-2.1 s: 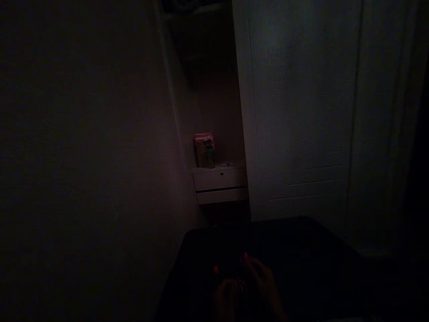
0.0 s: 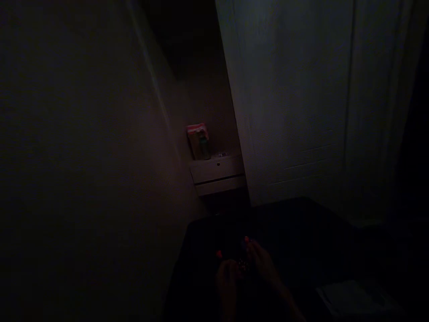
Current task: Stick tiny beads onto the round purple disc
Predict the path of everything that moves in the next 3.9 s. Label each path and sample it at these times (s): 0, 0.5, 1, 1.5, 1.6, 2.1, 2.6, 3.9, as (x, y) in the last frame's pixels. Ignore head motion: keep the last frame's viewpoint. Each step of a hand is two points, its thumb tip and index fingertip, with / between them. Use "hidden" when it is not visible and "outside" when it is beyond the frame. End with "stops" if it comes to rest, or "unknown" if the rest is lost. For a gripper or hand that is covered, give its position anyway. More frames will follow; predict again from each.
right hand: (249, 245)/(244, 243) (247, 244)/(247, 255) (243, 252)/(242, 254) (247, 245)/(243, 246) (247, 245)/(246, 250) (246, 246)/(244, 242) (264, 238)/(265, 243) (253, 249)/(251, 251)

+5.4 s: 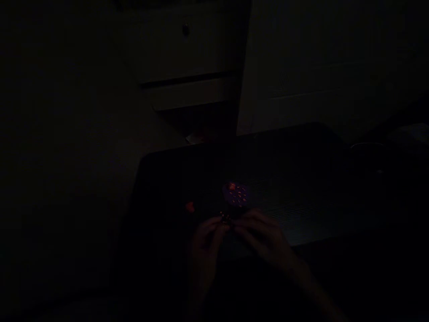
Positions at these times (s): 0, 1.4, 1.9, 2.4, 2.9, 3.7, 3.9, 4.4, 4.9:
right hand: (239, 229)/(232, 222) (246, 210)/(240, 205) (246, 214)/(240, 206) (249, 222)/(241, 217) (243, 227)/(238, 224) (253, 207)/(249, 205) (253, 207)/(249, 206) (252, 210)/(248, 206) (251, 213)/(247, 207)

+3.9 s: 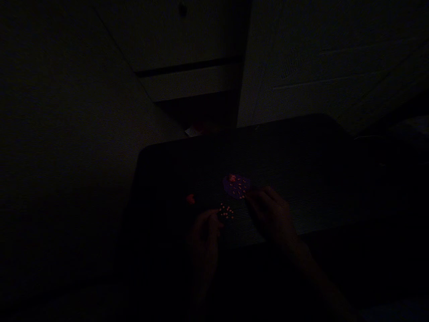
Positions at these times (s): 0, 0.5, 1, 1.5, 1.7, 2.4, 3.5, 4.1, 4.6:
right hand: (250, 198)/(247, 197) (249, 202)/(245, 197) (248, 204)/(244, 198) (246, 211)/(241, 207) (241, 216)/(235, 212) (251, 200)/(250, 199) (250, 195)/(249, 194) (250, 200)/(247, 199) (236, 219)/(235, 215)

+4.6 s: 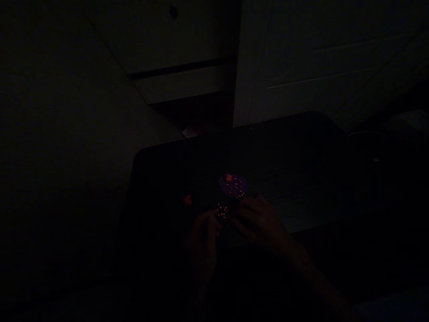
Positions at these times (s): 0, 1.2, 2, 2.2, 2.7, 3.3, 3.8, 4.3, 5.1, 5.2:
right hand: (233, 219)/(231, 216) (248, 193)/(243, 191) (249, 195)/(241, 192) (250, 195)/(243, 190) (231, 211)/(228, 209) (243, 202)/(242, 202) (248, 189)/(246, 188) (248, 190)/(244, 187) (250, 193)/(241, 188) (250, 193)/(242, 187)

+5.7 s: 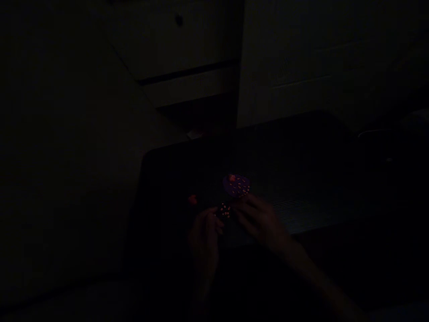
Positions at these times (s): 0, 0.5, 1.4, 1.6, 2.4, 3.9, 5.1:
right hand: (237, 213)/(231, 207) (233, 211)/(230, 209) (248, 187)/(246, 184) (248, 186)/(245, 183) (248, 185)/(248, 183) (254, 182)/(253, 181) (249, 186)/(247, 184)

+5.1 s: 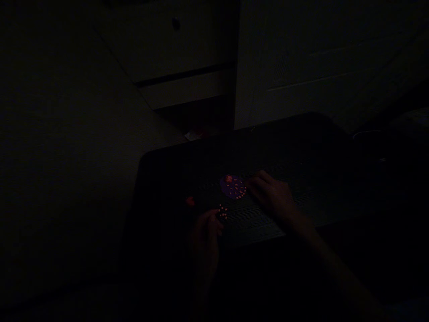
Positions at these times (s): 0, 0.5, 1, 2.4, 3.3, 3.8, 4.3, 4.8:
right hand: (249, 186)/(247, 184) (253, 188)/(247, 183) (253, 189)/(246, 183) (248, 183)/(244, 181) (249, 187)/(242, 181) (252, 185)/(245, 178) (228, 217)/(229, 211) (243, 190)/(244, 191)

